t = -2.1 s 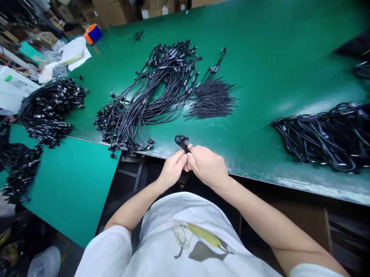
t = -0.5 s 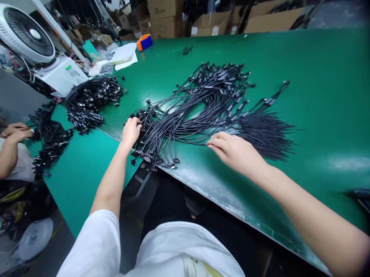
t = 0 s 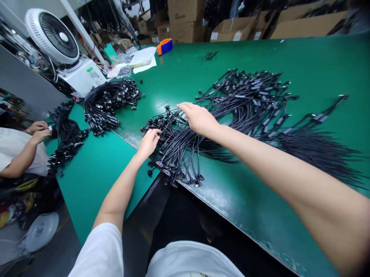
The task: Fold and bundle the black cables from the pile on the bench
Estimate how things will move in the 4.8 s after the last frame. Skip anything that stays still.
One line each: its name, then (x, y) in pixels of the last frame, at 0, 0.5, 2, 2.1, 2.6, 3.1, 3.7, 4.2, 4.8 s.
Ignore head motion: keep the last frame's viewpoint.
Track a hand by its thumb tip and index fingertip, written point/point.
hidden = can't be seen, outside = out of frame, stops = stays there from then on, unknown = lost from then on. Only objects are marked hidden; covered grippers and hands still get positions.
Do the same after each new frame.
black cable: hidden (192, 118) (253, 238) (244, 224) (238, 195) (249, 225) (270, 230) (265, 228) outside
left hand: (158, 138)/(161, 134) (175, 140)/(178, 138) (213, 246)/(215, 255) (200, 229)/(205, 242) (208, 204)/(218, 199) (258, 230)/(257, 219) (274, 231)/(259, 236) (259, 226)/(246, 241) outside/(262, 275)
right hand: (189, 116)/(179, 108) (208, 105)/(200, 108) outside/(319, 240) outside/(332, 233) outside/(358, 227) outside/(281, 273) (286, 217)/(262, 211) (314, 234)/(278, 234) (302, 251)/(271, 238)

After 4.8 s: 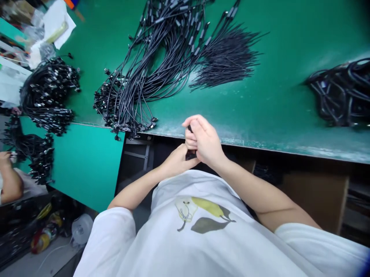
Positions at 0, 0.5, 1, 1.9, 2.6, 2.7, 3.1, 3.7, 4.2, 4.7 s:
black cable: (190, 151) (194, 146) (197, 141) (205, 135) (212, 134) (212, 134) (207, 134) (212, 140) (215, 136) (209, 122)
left hand: (202, 160)/(197, 154) (186, 138)/(202, 157) (191, 133)/(206, 152) (217, 149)/(208, 150) (217, 140)/(211, 150) (221, 139)/(212, 149) (205, 138)/(203, 142) (208, 139)/(212, 155) (216, 133)/(214, 149) (213, 123)/(206, 135)
right hand: (190, 120)/(185, 127) (195, 107)/(190, 118) (190, 117)/(191, 116) (204, 121)/(191, 137) (211, 135)/(209, 140) (220, 128)/(210, 137) (201, 125)/(200, 132) (216, 107)/(216, 123) (199, 117)/(215, 121) (204, 114)/(200, 118)

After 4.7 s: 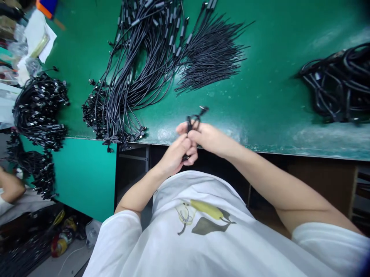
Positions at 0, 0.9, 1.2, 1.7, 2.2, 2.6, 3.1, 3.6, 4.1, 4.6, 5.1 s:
black cable: (191, 132) (181, 131) (171, 124) (186, 125) (179, 143) (180, 150) (167, 135) (168, 158) (171, 142) (177, 147) (179, 146)
black twist tie: hidden hidden (226, 73) (203, 106) hidden hidden hidden hidden hidden hidden hidden
left hand: (193, 135)/(191, 144) (180, 133)/(181, 143) (171, 126)/(173, 136) (184, 126)/(192, 119) (184, 141)/(192, 142) (183, 157)/(184, 155) (163, 137)/(174, 136) (170, 149)/(179, 151) (161, 141)/(181, 150) (179, 153)/(182, 154) (179, 160)/(174, 147)
right hand: (183, 126)/(183, 126) (192, 122)/(195, 122) (231, 72)/(233, 71) (212, 105)/(209, 107) (183, 152)/(177, 150) (185, 157)/(187, 152) (170, 141)/(177, 147) (171, 155)/(180, 161) (173, 145)/(184, 153) (177, 142)/(187, 140) (183, 141)/(198, 134)

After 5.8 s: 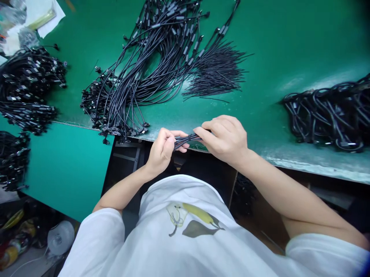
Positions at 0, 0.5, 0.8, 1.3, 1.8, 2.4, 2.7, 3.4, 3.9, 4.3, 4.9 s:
black cable: (188, 139) (188, 138) (189, 140) (192, 144) (192, 148) (198, 143) (202, 136) (204, 151) (208, 151) (206, 153) (213, 149)
black twist tie: hidden hidden hidden hidden hidden hidden (202, 136) (203, 152) (206, 153) (202, 155) (209, 150)
left hand: (172, 135)/(172, 142) (184, 126)/(178, 137) (191, 125)/(183, 137) (191, 139)/(185, 141) (195, 137)/(184, 143) (197, 148)/(183, 145) (191, 146)/(185, 142) (197, 164)/(200, 161) (197, 164)/(202, 161) (191, 162)/(196, 156) (195, 157)/(202, 157)
right hand: (196, 135)/(194, 133) (195, 138)/(189, 134) (191, 141)/(187, 140) (200, 143)/(195, 148) (195, 150)/(196, 154) (198, 148)/(201, 138) (211, 132)/(209, 125) (215, 145)/(206, 139) (215, 141)/(209, 137) (222, 145)/(214, 139) (234, 130)/(233, 133)

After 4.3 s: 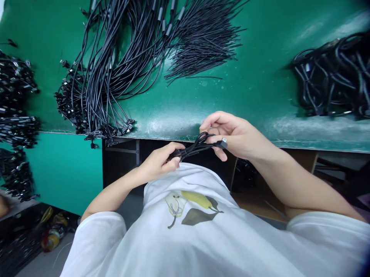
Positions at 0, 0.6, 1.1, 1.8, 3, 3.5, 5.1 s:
black cable: (194, 148) (198, 146) (194, 143) (185, 142) (203, 141) (201, 127) hidden
left hand: (180, 159)/(185, 151) (180, 157)/(190, 153) (190, 160)/(196, 155) (187, 135)/(192, 147) (199, 147)/(202, 140) (187, 131)/(192, 121) (115, 108)/(113, 114)
right hand: (207, 142)/(200, 132) (215, 125)/(220, 124) (197, 115)/(190, 121) (189, 132)/(192, 133) (214, 138)/(210, 132) (218, 126)/(213, 122) (146, 107)/(146, 109)

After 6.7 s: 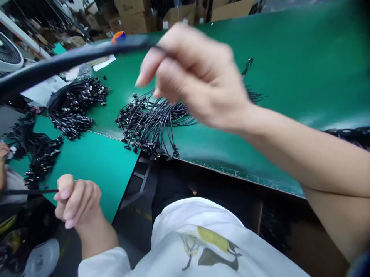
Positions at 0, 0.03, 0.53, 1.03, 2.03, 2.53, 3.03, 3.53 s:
black cable: (52, 67) (48, 100) (60, 74) (97, 40) (186, 164) (197, 150) (186, 138) (201, 157)
left hand: (60, 191)/(73, 192) (60, 194)/(70, 195) (76, 193)/(78, 197) (88, 185)/(95, 192) (162, 154)/(169, 152) (181, 160)/(187, 165) (163, 144)/(167, 143) (202, 156)/(204, 162)
right hand: (152, 67)/(146, 82) (148, 86)/(148, 97) (153, 82)/(149, 93) (204, 48)/(185, 75) unknown

